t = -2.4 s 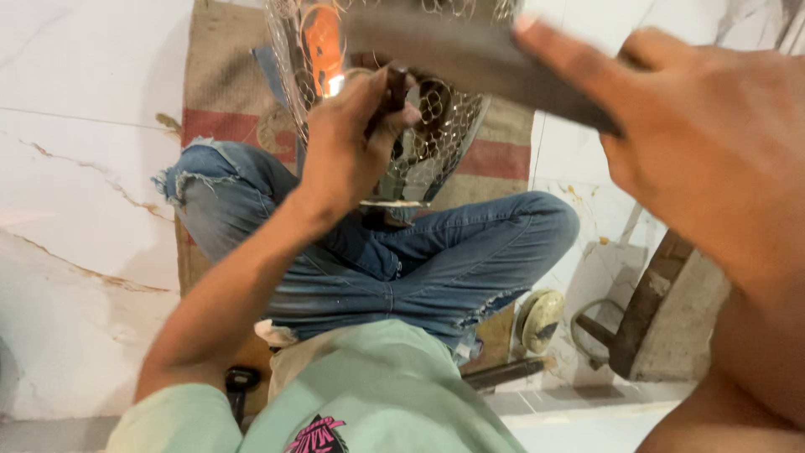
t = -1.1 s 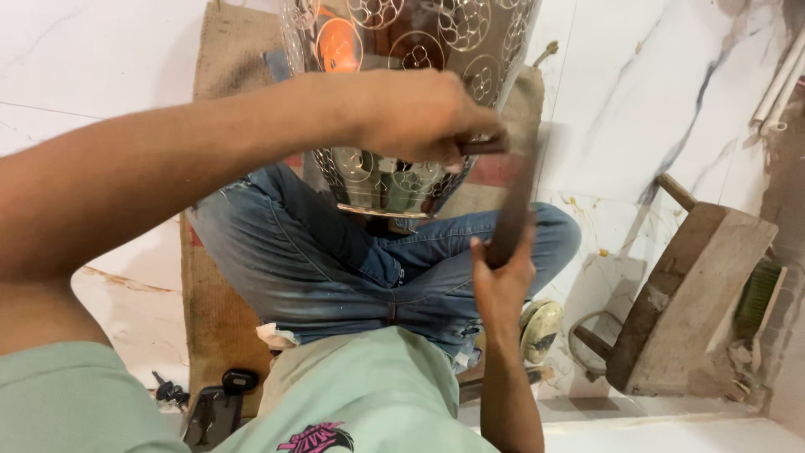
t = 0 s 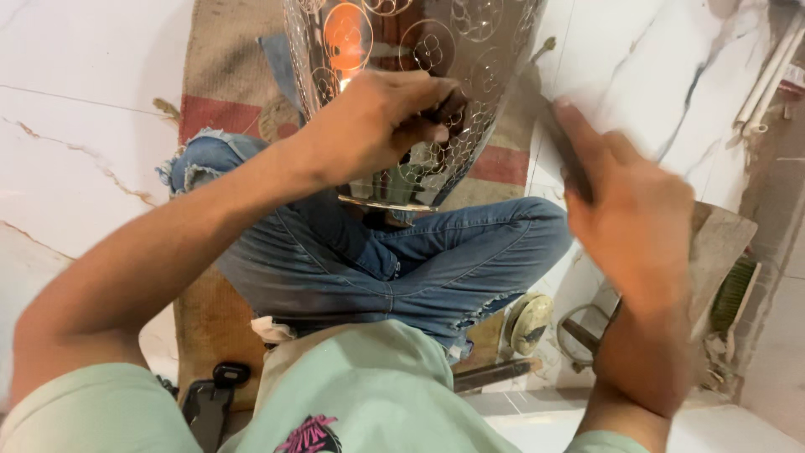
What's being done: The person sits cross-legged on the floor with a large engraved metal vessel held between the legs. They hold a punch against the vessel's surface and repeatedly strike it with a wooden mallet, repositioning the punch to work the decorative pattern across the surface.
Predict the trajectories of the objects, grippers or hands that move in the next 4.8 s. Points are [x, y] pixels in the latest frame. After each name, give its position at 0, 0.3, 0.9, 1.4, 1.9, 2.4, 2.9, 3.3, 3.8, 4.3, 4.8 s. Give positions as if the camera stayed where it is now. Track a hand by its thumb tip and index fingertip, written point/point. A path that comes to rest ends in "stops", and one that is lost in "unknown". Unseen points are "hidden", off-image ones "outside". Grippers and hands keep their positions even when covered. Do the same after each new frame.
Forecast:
dark wooden mallet stick: [572, 157] [546, 111] [595, 134] [530, 241] [607, 216] [537, 162] [496, 152] [494, 144] [491, 144] [488, 145] [568, 117]
small metal punch: [445, 108] [416, 101] [453, 103] [483, 169] [489, 142] [469, 98] [522, 347] [565, 422] [411, 184] [172, 122] outside
large engraved metal vessel: [409, 44] [409, 44] [409, 44] [409, 44] [409, 44] [409, 44] [409, 44] [409, 44] outside outside outside
left hand: [438, 131]/[457, 87] [437, 123]/[418, 79] [453, 125]/[462, 77] [462, 179]/[488, 167] [461, 157]/[492, 137] [470, 114]/[491, 77] [528, 359]/[540, 341] [564, 437]/[571, 422] [424, 194]/[422, 169] [201, 106]/[172, 75] [413, 12]/outside
right hand: [560, 181]/[592, 104] [548, 170]/[578, 86] [583, 158]/[623, 69] [499, 238]/[519, 236] [539, 216]/[618, 208] [528, 202]/[565, 146] [467, 155]/[489, 114] [459, 156]/[488, 117] [465, 131]/[514, 99] [462, 139]/[476, 122] [524, 161]/[584, 112]

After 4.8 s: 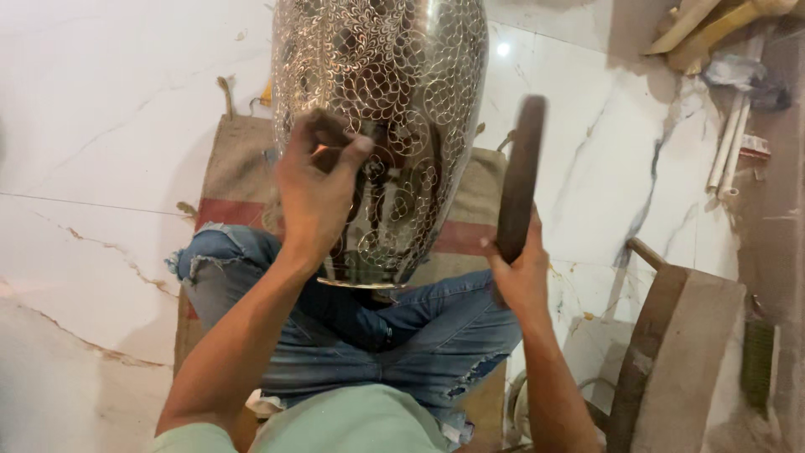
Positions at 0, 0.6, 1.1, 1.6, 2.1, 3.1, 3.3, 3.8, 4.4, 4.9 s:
dark wooden mallet stick: [517, 201] [521, 87] [532, 47] [554, 103] [507, 110] [480, 72] [492, 67] [552, 131] [511, 174] [531, 116]
small metal punch: [332, 133] [346, 124] [384, 104] [431, 123] [361, 119] [360, 132] [379, 118] [430, 135] [436, 130] [375, 117]
left hand: [362, 143]/[337, 119] [374, 132]/[346, 112] [404, 127]/[393, 98] [431, 143]/[433, 133] [385, 135]/[369, 101] [382, 139]/[370, 128] [398, 136]/[391, 114] [429, 155]/[434, 142] [441, 143]/[446, 125] [395, 134]/[383, 93]
right hand: [486, 240]/[529, 197] [539, 110]/[461, 55] [517, 77]/outside [534, 164]/[589, 87] [530, 149]/[502, 66] [492, 88]/[392, 31] [518, 106]/outside [528, 183]/[581, 112] [510, 223]/[533, 157] [545, 151]/[510, 76]

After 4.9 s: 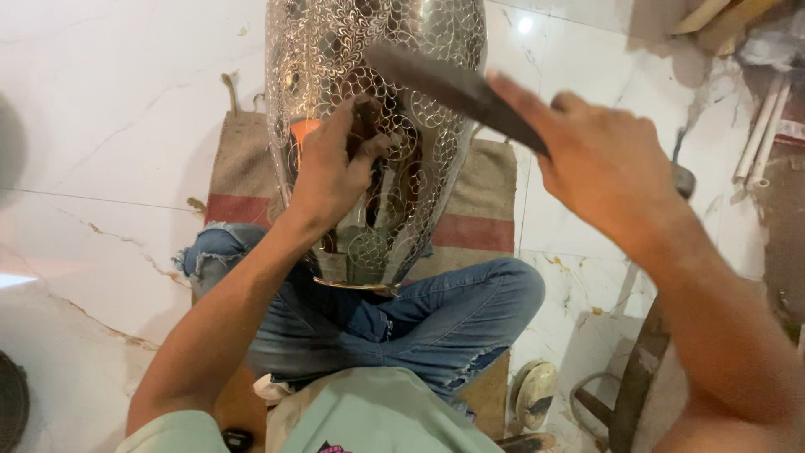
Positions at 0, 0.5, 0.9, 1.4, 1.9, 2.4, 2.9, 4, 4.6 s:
dark wooden mallet stick: [522, 120] [473, 149] [498, 108] [527, 155] [497, 185] [516, 144] [449, 134] [498, 216] [528, 130]
small metal punch: [364, 121] [338, 178] [366, 133] [424, 146] [391, 124] [393, 133] [340, 158] [436, 159] [390, 139]
left hand: [384, 137]/[371, 97] [363, 161]/[341, 145] [382, 151]/[376, 133] [426, 167]/[431, 147] [405, 145]/[401, 101] [398, 155]/[400, 123] [368, 163]/[351, 147] [427, 184]/[434, 163] [397, 165]/[401, 133]
right hand: [537, 155]/[499, 79] [458, 196]/[338, 100] [532, 133]/[438, 61] [518, 207]/[554, 139] [497, 231]/[520, 169] [519, 167]/[532, 74] [457, 133]/[350, 58] [484, 265]/[527, 218] [522, 180]/[511, 105]

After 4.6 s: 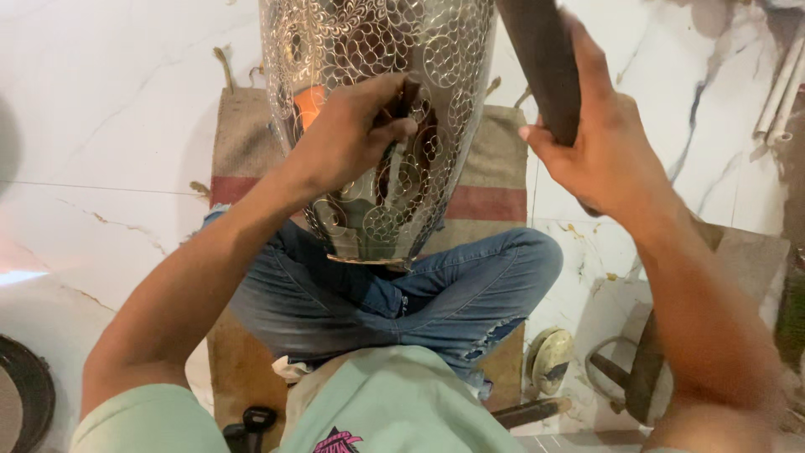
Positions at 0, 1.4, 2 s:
dark wooden mallet stick: [553, 82] [534, 118] [552, 178]
small metal punch: [402, 101] [420, 120] [450, 151]
left hand: [411, 129]/[414, 94] [425, 147]/[425, 125] [437, 170]/[450, 155]
right hand: [545, 139]/[537, 52] [537, 166]/[573, 88] [517, 229]/[580, 180]

